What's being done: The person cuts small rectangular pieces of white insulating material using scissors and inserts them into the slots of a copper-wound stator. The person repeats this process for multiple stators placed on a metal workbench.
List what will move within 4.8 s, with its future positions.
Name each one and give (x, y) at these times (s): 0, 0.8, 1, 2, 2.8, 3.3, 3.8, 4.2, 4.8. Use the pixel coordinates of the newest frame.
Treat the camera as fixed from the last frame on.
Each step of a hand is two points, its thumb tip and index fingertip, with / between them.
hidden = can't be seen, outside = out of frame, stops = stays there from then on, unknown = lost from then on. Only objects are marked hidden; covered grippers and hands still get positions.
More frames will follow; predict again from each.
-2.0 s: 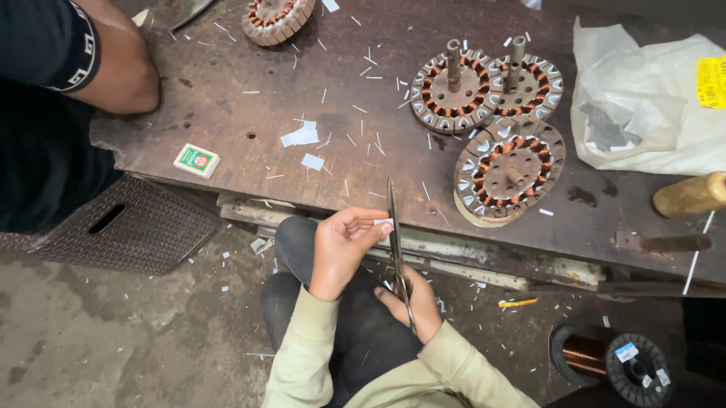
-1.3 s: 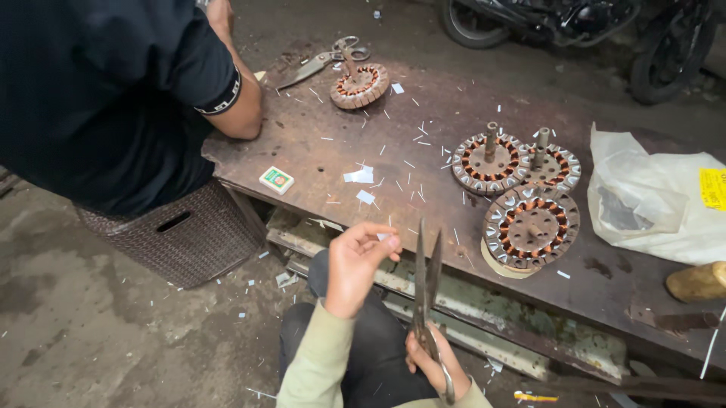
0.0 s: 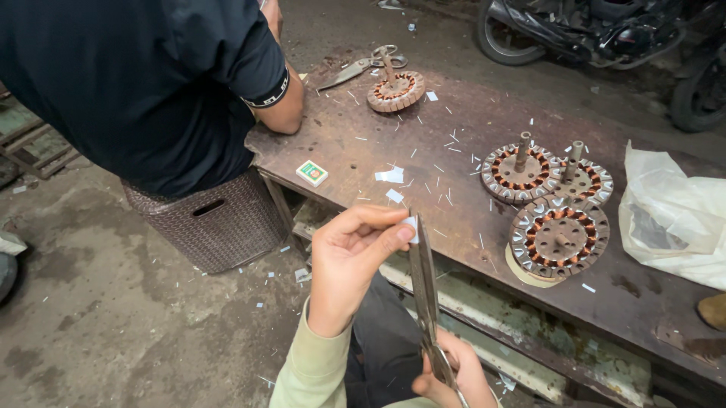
large steel scissors: (428, 317) (432, 330) (431, 331) (420, 338) (425, 335) (459, 202) stops
small white insulation piece: (411, 229) (398, 240) (417, 244) (406, 241) (410, 248) (393, 225) (433, 238) (443, 239) (469, 261)
left hand: (405, 236)/(403, 217) (406, 250)/(409, 228) (413, 251)/(405, 232) (397, 241)/(397, 223) (395, 243)/(390, 227) (393, 229)/(392, 219) (423, 244)/(424, 233) (433, 247)/(435, 236) (461, 267)/(462, 260)
right hand: (413, 372)/(419, 352) (409, 377)/(424, 373) (409, 376)/(426, 375) (407, 390)/(419, 381) (407, 379)/(422, 373) (454, 236)/(477, 235) (436, 251)/(434, 240) (453, 254)/(454, 240) (479, 263)/(477, 249)

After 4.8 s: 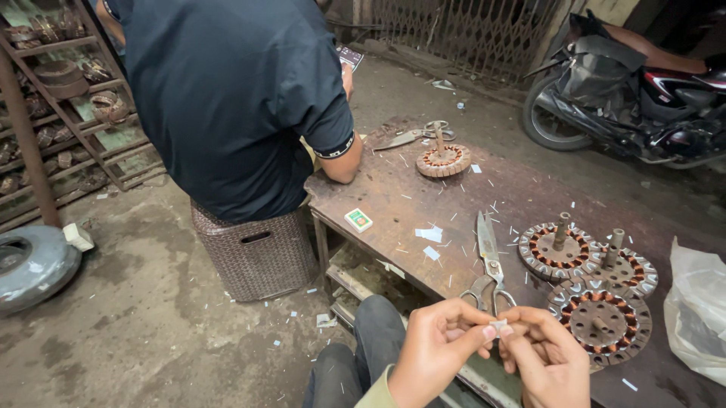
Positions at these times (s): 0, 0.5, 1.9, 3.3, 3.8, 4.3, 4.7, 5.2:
copper-wound stator with shaft: (600, 323) (600, 323) (600, 323) (600, 323) (584, 314) (607, 323) (597, 338) (588, 352)
small white insulation piece: (499, 328) (491, 318) (514, 357) (551, 369) (616, 283) (628, 319) (631, 342) (630, 327)
left hand: (491, 331)/(492, 324) (489, 325)/(486, 318) (506, 358)/(508, 351) (546, 360)/(541, 355) (596, 300)/(595, 267) (599, 321)/(614, 294) (628, 341)/(621, 308) (618, 342)/(619, 313)
right hand: (509, 332)/(508, 318) (506, 331)/(514, 316) (521, 360)/(523, 344) (551, 379)/(558, 367) (614, 287)/(624, 288) (630, 321)/(645, 317) (636, 354)/(652, 326) (627, 344)/(646, 335)

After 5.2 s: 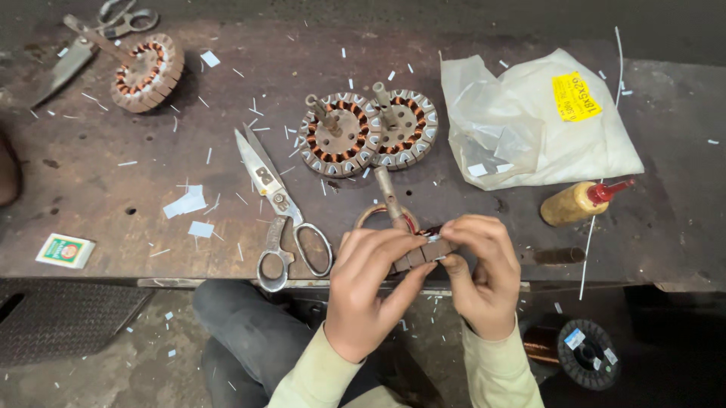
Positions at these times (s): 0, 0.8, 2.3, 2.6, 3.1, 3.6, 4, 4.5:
large steel scissors: (280, 203) (280, 203) (336, 298) (327, 314) (326, 304) (334, 320) (317, 364) (319, 365)
copper-wound stator with shaft: (417, 252) (409, 203) (414, 208) stops
small white insulation piece: (201, 229) (201, 229) (288, 264) (293, 258) (292, 256) (288, 271) (253, 266) (233, 284)
left hand: (427, 269)/(415, 240) (409, 195)/(391, 176) (274, 295)/(271, 278) (284, 286)/(280, 270) (283, 277)/(280, 263) (281, 306)/(276, 285) (220, 325)/(217, 297) (196, 359)/(187, 328)
right hand: (438, 252)/(452, 232) (424, 190)/(425, 173) (319, 344)/(334, 340) (305, 360)/(330, 353) (319, 343)/(331, 344) (322, 366)/(338, 366) outside outside

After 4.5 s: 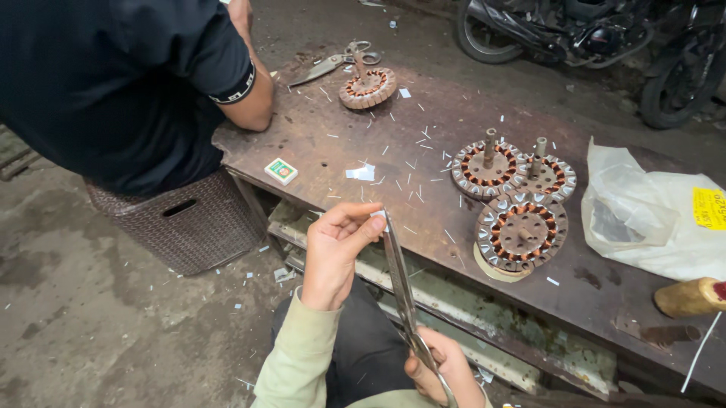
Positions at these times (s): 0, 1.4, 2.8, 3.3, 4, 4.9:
large steel scissors: (407, 308) (402, 321) (401, 316) (419, 237) (403, 192) (403, 192)
small white insulation piece: (379, 219) (374, 218) (378, 231) (342, 208) (403, 229) (434, 280)
left hand: (379, 223)/(379, 206) (365, 215)/(360, 201) (373, 231)/(370, 214) (346, 215)/(338, 197) (393, 234)/(394, 225) (429, 276)/(419, 276)
right hand: (408, 365)/(411, 362) (418, 361)/(399, 367) (398, 385)/(409, 377) (413, 283)/(415, 287) (414, 244)/(414, 232) (436, 291)/(439, 276)

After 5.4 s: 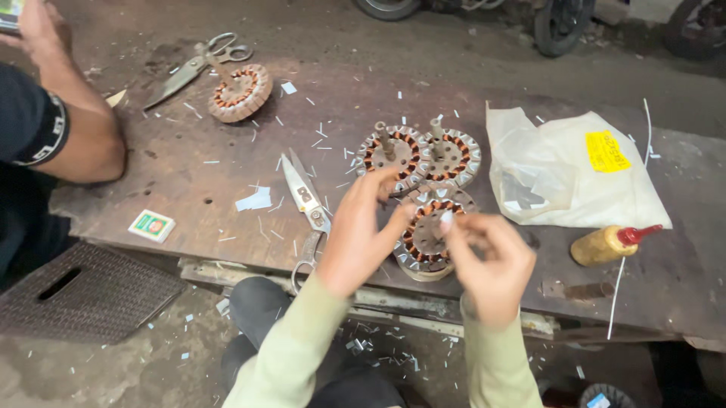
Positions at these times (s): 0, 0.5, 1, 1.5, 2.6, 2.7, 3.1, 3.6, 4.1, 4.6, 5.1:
large steel scissors: (314, 215) (314, 215) (314, 215) (314, 215) (314, 215) (314, 215) (314, 215) (316, 211) (324, 229) (356, 315) (350, 308)
copper-wound stator with shaft: (431, 230) (449, 231) (450, 236) (456, 253) (449, 237) (435, 228) (429, 230) (446, 230) stops
small white insulation piece: (446, 219) (468, 224) (472, 238) hidden hidden hidden hidden hidden hidden hidden hidden
small white insulation piece: (258, 199) (258, 199) (258, 199) (258, 199) (258, 199) (258, 199) (258, 199) (266, 188) (260, 194) (304, 264) (324, 271)
left hand: (411, 214)/(396, 185) (447, 235)/(448, 205) (461, 247)/(452, 210) (467, 250)/(464, 223) (456, 230)/(450, 201) (440, 225)/(430, 202) (409, 218)/(403, 210) (263, 194)/(268, 182) (266, 206)/(260, 194) (307, 266)/(312, 254) (326, 277)/(325, 264)
right hand: (444, 230)/(451, 226) (468, 229)/(473, 223) (475, 253)/(486, 223) (477, 252)/(483, 236) (464, 224)/(467, 202) (453, 215)/(455, 190) (412, 203)/(417, 178) (304, 269)/(326, 247) (309, 296)/(330, 265) (340, 388)/(341, 377) (325, 349)/(349, 350)

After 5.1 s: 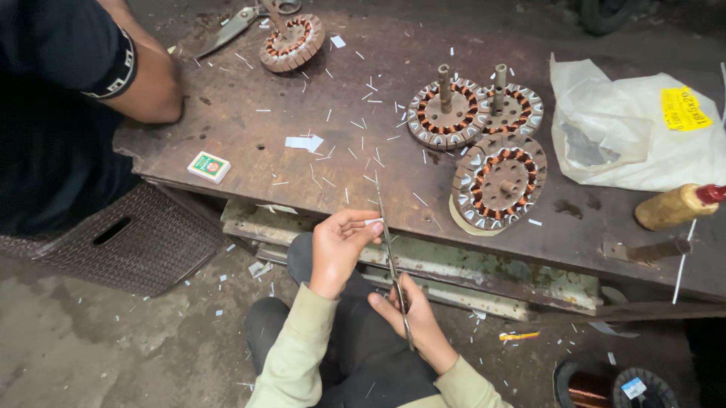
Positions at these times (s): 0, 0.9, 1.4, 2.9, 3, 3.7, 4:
large steel scissors: (392, 266) (388, 263) (388, 265) (387, 307) (386, 307) (393, 312) (402, 313)
small white insulation piece: (373, 222) (381, 223) (374, 221) (353, 232) (351, 235) (337, 259) (358, 256)
left hand: (378, 226)/(376, 214) (378, 226)/(376, 214) (377, 225)/(374, 213) (347, 239)/(342, 220) (348, 243)/(342, 222) (342, 277)/(323, 243) (353, 270)/(344, 250)
right hand: (372, 299)/(395, 302) (370, 293)/(386, 293) (373, 291)/(388, 299) (410, 394)/(394, 365) (405, 400)/(393, 368) (402, 389)/(398, 376) (429, 394)/(398, 374)

